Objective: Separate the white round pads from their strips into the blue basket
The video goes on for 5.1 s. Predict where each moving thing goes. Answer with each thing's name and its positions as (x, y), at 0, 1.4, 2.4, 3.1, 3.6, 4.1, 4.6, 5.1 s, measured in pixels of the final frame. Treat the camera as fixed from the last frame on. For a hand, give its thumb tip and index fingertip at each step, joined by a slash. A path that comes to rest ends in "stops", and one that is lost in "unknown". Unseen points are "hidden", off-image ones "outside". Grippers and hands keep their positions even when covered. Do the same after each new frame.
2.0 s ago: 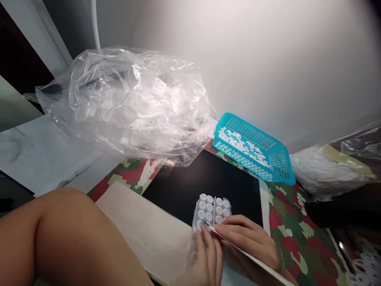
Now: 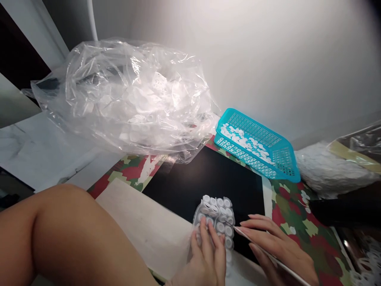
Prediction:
white craft knife: (271, 257) (271, 265) (269, 264) (264, 279) (262, 267) (277, 261) (304, 260) (300, 252)
translucent strip of white round pads: (213, 234) (213, 235) (213, 235) (212, 236) (212, 235) (214, 247) (220, 267) (226, 268)
left hand: (222, 262)/(223, 233) (225, 264)/(223, 247) (221, 260)/(226, 243) (220, 265)/(228, 245) (220, 264)/(229, 244) outside/(235, 229) (231, 281)/(237, 242) (226, 281)/(239, 243)
right hand: (252, 242)/(240, 235) (260, 255)/(248, 243) (259, 252)/(248, 240) (262, 282)/(245, 254) (250, 261)/(242, 236) (252, 235)/(245, 222) (278, 239)/(262, 225) (283, 240)/(264, 226)

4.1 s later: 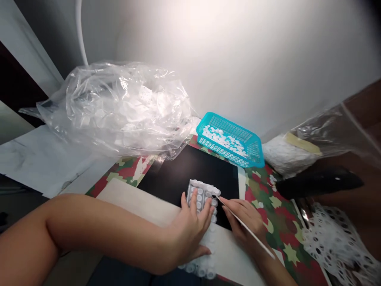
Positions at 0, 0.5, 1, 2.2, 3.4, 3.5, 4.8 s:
white craft knife: (243, 225) (260, 219) (257, 214) (266, 201) (241, 232) (241, 231) (232, 221)
translucent strip of white round pads: (200, 226) (201, 234) (205, 234) (195, 219) (201, 219) stops
left hand: (214, 251)/(215, 209) (208, 241)/(214, 215) (206, 242)/(216, 216) (201, 259)/(212, 219) (207, 252)/(213, 209) (208, 250)/(214, 209) (205, 246)/(211, 212)
right hand: (228, 211)/(221, 201) (241, 208)/(232, 201) (244, 207)/(233, 201) (257, 197)/(254, 202) (225, 220)/(216, 206) (224, 219)/(216, 205) (220, 206)/(211, 196)

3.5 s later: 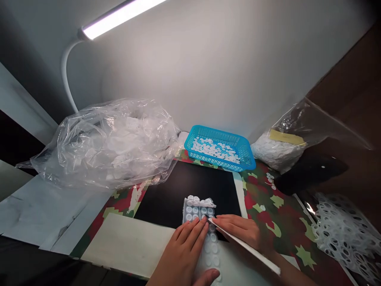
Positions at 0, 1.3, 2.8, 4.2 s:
white craft knife: (242, 244) (232, 234) (228, 250) (228, 233)
left hand: (215, 273)/(212, 225) (211, 269)/(211, 229) (198, 257)/(203, 225) (198, 257)/(202, 224)
right hand: (225, 234)/(213, 221) (219, 220)/(208, 212) (212, 232)/(199, 220) (207, 221)/(198, 215)

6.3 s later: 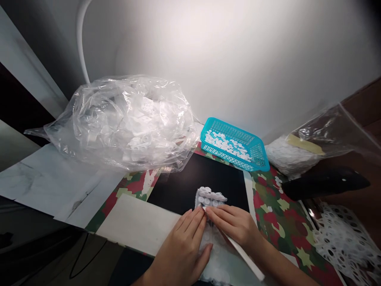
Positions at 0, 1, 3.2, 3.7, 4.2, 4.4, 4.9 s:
white craft knife: (232, 241) (241, 230) (237, 222) (235, 216) (233, 206) (234, 206) (247, 211)
left hand: (211, 245)/(212, 217) (209, 232)/(213, 212) unknown
right hand: (215, 221)/(205, 211) (219, 216)/(212, 210) (219, 210)/(211, 201) (219, 207)/(211, 199) (219, 200)/(210, 194) (219, 198)/(210, 192) (226, 208)/(218, 203)

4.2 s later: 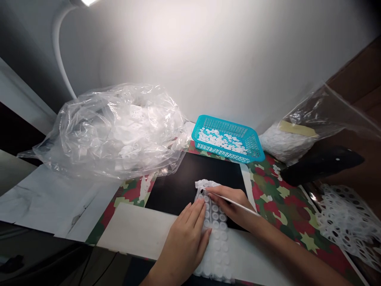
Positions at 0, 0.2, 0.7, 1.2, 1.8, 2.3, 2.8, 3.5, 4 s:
white craft knife: (230, 201) (230, 201) (244, 205) (241, 223) (247, 213) (252, 224) (244, 221) (257, 231) (266, 216)
left hand: (208, 230)/(210, 206) (208, 229)/(210, 206) (208, 238)/(211, 214) (215, 239)/(217, 212) (218, 240)/(218, 211) (223, 234)/(221, 207) (220, 228)/(221, 208) (228, 232)/(226, 207) (226, 234)/(225, 209)
right hand: (215, 197)/(206, 192) (215, 195)/(206, 190) (223, 204)/(215, 200) (225, 215)/(214, 206) (227, 207)/(218, 200) (234, 213)/(224, 206) (231, 206)/(222, 199) (238, 215)/(228, 208) (239, 207)/(232, 203)

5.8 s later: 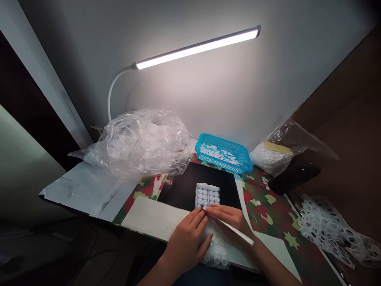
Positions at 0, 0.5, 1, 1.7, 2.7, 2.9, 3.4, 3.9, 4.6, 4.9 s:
white craft knife: (226, 225) (226, 226) (220, 216) (234, 224) (244, 231) (242, 232) (237, 231) (248, 240) (245, 234) (247, 234)
left hand: (211, 236)/(213, 217) (211, 236)/(212, 216) (214, 238)/(213, 215) (214, 236)/(214, 215) (223, 240)/(218, 212) (223, 238)/(218, 211) (222, 237)/(218, 213) (224, 238)/(220, 213) (228, 233)/(221, 212) (226, 232)/(221, 213)
right hand: (215, 218)/(206, 210) (215, 216)/(206, 209) (210, 205)/(204, 199) (221, 216)/(213, 210) (232, 222)/(222, 213) (232, 222)/(222, 213) (229, 220)/(219, 209) (235, 227)/(225, 216) stops

